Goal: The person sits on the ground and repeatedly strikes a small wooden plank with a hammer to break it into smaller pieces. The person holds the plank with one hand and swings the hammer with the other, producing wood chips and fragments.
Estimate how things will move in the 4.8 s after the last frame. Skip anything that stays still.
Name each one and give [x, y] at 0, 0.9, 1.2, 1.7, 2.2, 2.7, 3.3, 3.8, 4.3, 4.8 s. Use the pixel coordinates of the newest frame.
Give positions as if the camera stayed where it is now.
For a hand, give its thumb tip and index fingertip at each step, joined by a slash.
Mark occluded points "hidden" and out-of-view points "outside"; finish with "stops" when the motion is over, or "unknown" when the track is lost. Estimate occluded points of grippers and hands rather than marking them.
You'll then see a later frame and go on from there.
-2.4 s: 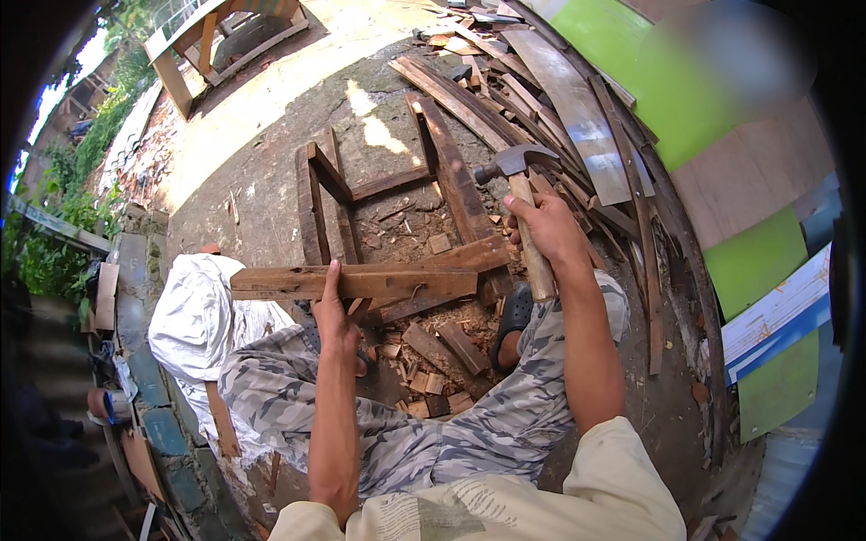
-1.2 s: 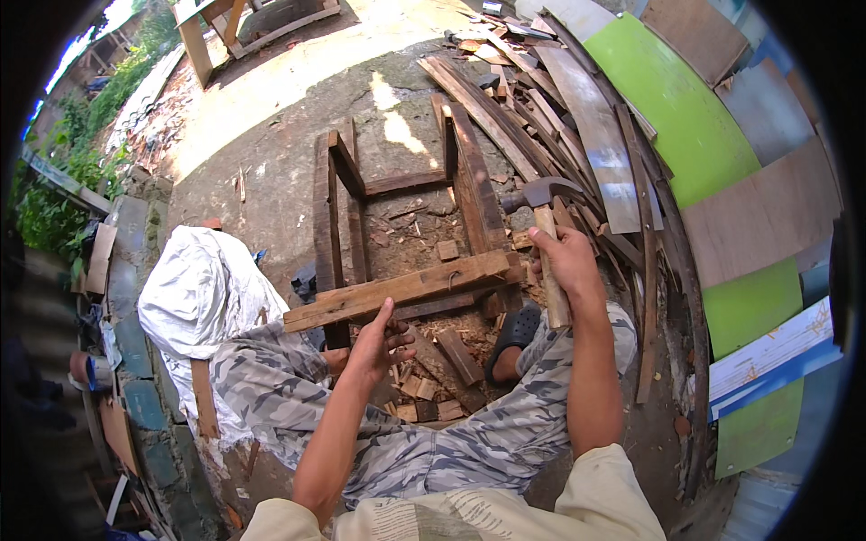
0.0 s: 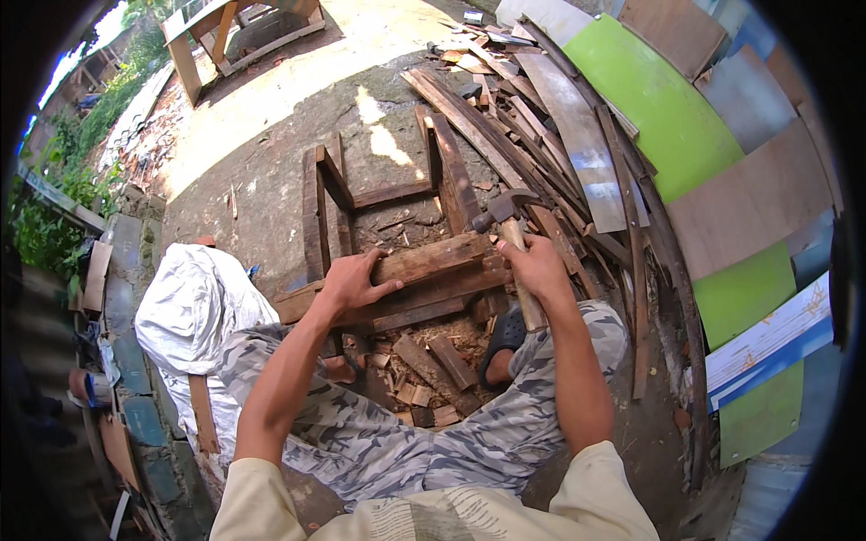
claw hammer with wooden handle: [513, 237] [526, 236] [513, 258] [494, 289] [495, 302] [486, 306] [487, 281] [494, 274] [483, 293] [458, 293]
short wooden plank with nails: [384, 275] [392, 293] [391, 296] [391, 301] stops
left hand: [400, 283]/[382, 256] [405, 315]/[388, 273] [411, 313]/[380, 281] [415, 319]/[387, 288] [414, 320]/[389, 294] stops
right hand: [499, 244]/[505, 253] [513, 241]/[515, 251] [498, 270]/[504, 266] [474, 292]/[485, 286] [469, 302]/[482, 295] [462, 300]/[476, 292] [466, 286]/[478, 286] [461, 281]/[478, 280] [449, 290]/[469, 278] [454, 301]/[463, 281]

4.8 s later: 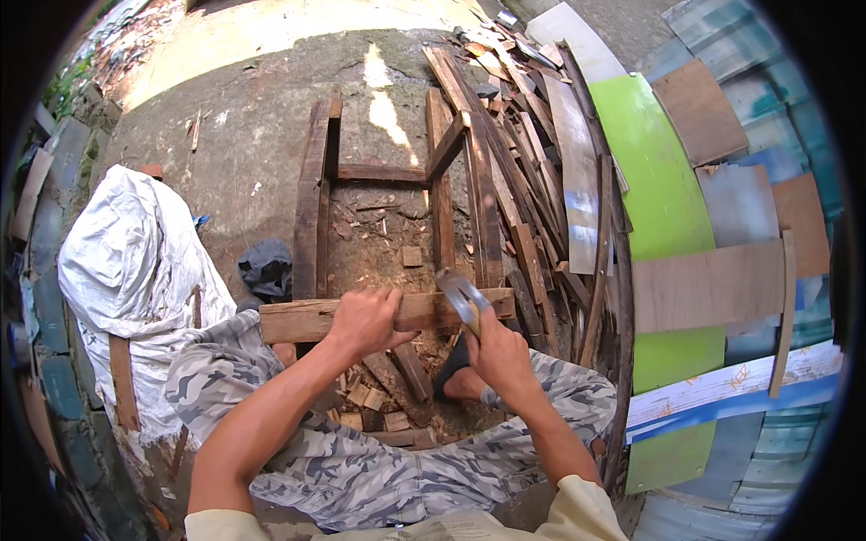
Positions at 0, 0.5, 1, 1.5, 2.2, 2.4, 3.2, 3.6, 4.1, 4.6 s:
claw hammer with wooden handle: [475, 321] [494, 286] [486, 274] [469, 261] [472, 269] [524, 248] [553, 296] [559, 295] [562, 299] [542, 323]
short wooden plank with nails: [388, 314] [382, 311] [383, 311] [386, 311] [384, 313] [389, 308] [389, 284] [386, 260] [392, 242] [416, 286]
left hand: [409, 334]/[389, 299] [410, 333]/[392, 299] [411, 331]/[388, 298] [411, 329]/[388, 296] [416, 328]/[391, 297] [414, 333]/[389, 294] [397, 292]/[379, 271] [388, 285]/[359, 264] [383, 225]/[379, 227] [430, 297]/[417, 262]
right hand: [468, 328]/[483, 310] [491, 303]/[506, 287] [487, 291]/[507, 276] [470, 279]/[492, 264] [481, 281]/[499, 272] [514, 264]/[536, 264] [549, 283]/[539, 297] [551, 284]/[544, 296] [551, 292]/[543, 306] [524, 327]/[545, 311]

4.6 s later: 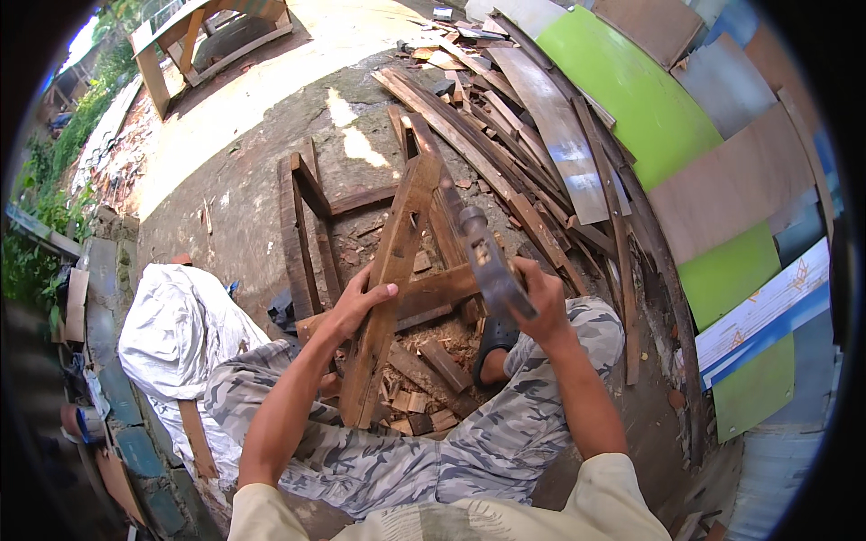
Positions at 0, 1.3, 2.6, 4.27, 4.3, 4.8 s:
claw hammer with wooden handle: [509, 277] [522, 315] [490, 359] [469, 384] [461, 394] [467, 379]
short wooden plank with nails: [390, 281] [392, 306] [391, 307] [400, 318] [400, 318] [398, 310]
left hand: [396, 286]/[392, 261] [408, 321]/[408, 270] [392, 323]/[402, 270] [378, 341]/[371, 309] stops
right hand: [491, 287]/[508, 265] [501, 324]/[515, 326] [474, 360]/[483, 371] [462, 382]/[482, 368] [458, 390]/[478, 374] [463, 377]/[485, 364]

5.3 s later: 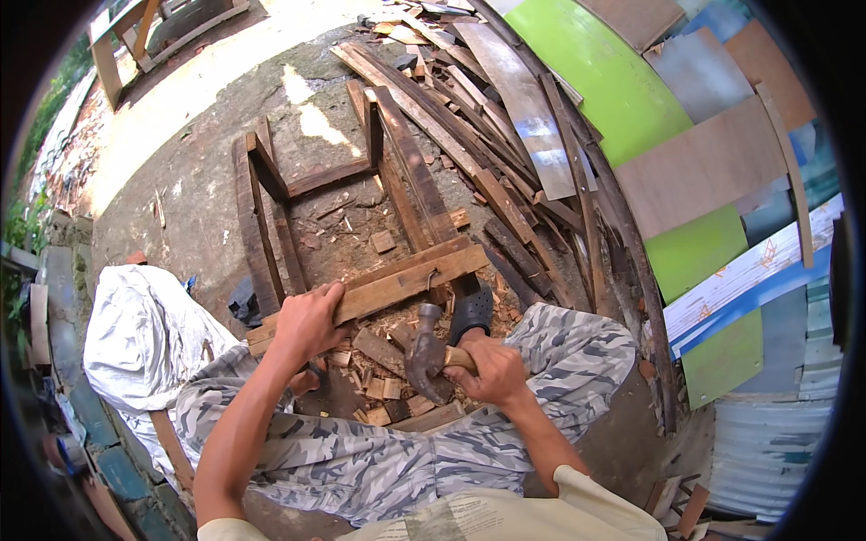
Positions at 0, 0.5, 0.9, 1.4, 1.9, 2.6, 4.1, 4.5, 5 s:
claw hammer with wooden handle: [456, 357] [489, 333] [498, 320] [458, 351] [461, 345] [435, 313] [518, 277] [444, 316] [421, 336]
short wooden plank with nails: [371, 296] [373, 302] [373, 305] [367, 288] [365, 281] [366, 273] [379, 285] [377, 280] [378, 274]
left hand: [347, 326]/[338, 290] [344, 324]/[346, 293] [353, 326]/[353, 294] [369, 310]/[342, 284] [364, 305]/[337, 284] [366, 299]/[340, 279] [367, 312]/[352, 284] [366, 310]/[351, 282] [369, 304]/[352, 282]
right hand: [447, 365]/[466, 349] [476, 338]/[494, 328] [488, 325]/[498, 322] [448, 362]/[465, 346] [447, 355]/[470, 336] [424, 326]/[450, 322] [505, 279]/[518, 288] [436, 330]/[459, 323] [422, 338]/[445, 329]

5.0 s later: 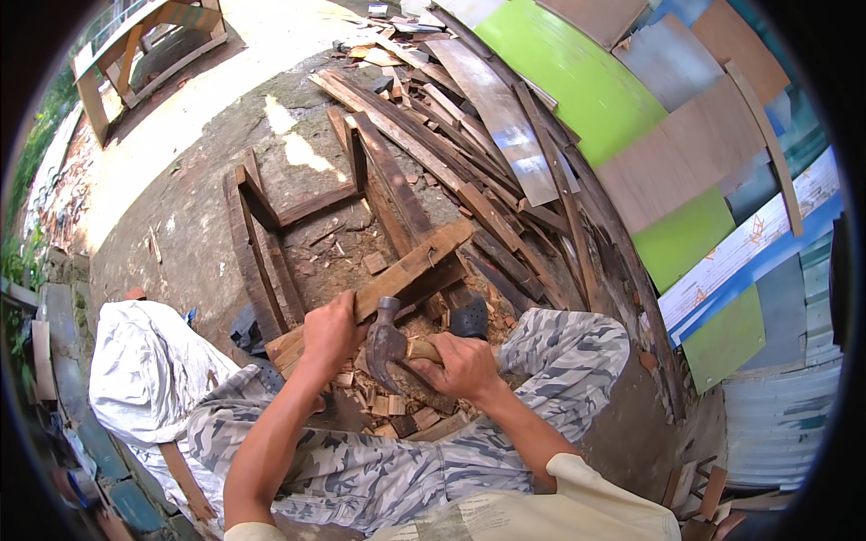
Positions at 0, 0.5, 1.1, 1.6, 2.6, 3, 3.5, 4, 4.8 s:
claw hammer with wooden handle: [418, 349] [427, 335] [451, 303] [431, 335] [520, 309] [508, 315] [504, 316] [520, 310] [490, 310]
short wooden plank with nails: [372, 293] [372, 292] [372, 291] [375, 293] [385, 303] [382, 309] [376, 301] [353, 306] [374, 311]
left hand: [367, 323]/[349, 303] [370, 321]/[353, 299] [375, 321]/[360, 298] [376, 323]/[360, 301] [379, 323]/[362, 293] [390, 323]/[369, 283] [389, 323]/[365, 281] [350, 335]/[348, 285] [392, 336]/[360, 287]
right hand: [420, 350]/[441, 340] [428, 331]/[449, 326] [444, 312]/[465, 311] [433, 334]/[457, 327] [507, 302]/[507, 315] [499, 310]/[496, 324] [492, 314]/[493, 320] [503, 305]/[506, 312] [484, 315]/[483, 315]

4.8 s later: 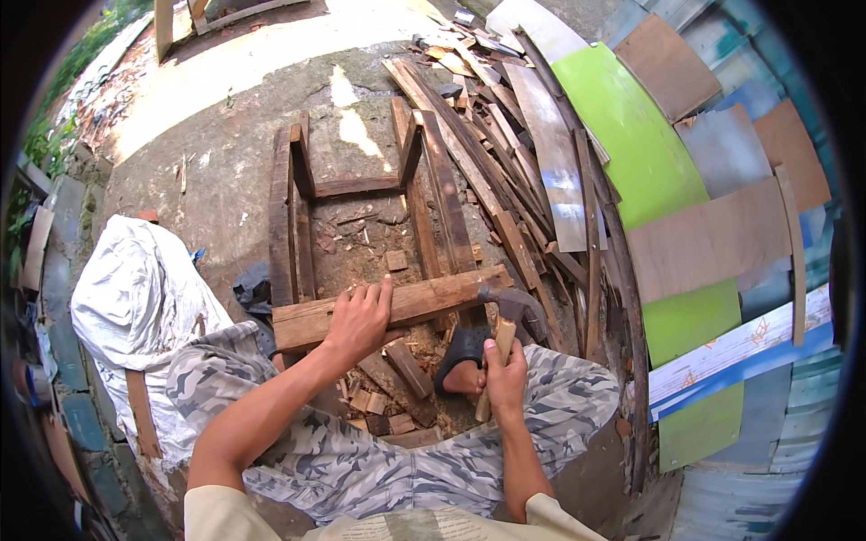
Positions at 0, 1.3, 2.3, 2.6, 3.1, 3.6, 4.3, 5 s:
claw hammer with wooden handle: [503, 338] [491, 275] [495, 282] [529, 288] [531, 337] [501, 359] [510, 317] [484, 274]
short wooden plank with nails: [392, 306] [394, 299] [396, 301] [398, 313] [387, 296] [384, 289] [385, 301] [378, 309]
left hand: [401, 335]/[385, 278] [398, 326]/[385, 274] [397, 326]/[391, 278] [406, 337]/[396, 289] [382, 299]/[388, 281] [392, 307]/[383, 275] [396, 316]/[387, 289] [389, 303]/[391, 292]
right hand: [497, 341]/[495, 341] [480, 297]/[478, 308] [496, 306]/[510, 304] [524, 319]/[534, 306] [522, 401]/[521, 373] [491, 369]/[498, 357] [542, 303]/[533, 305] [500, 211]/[493, 244]

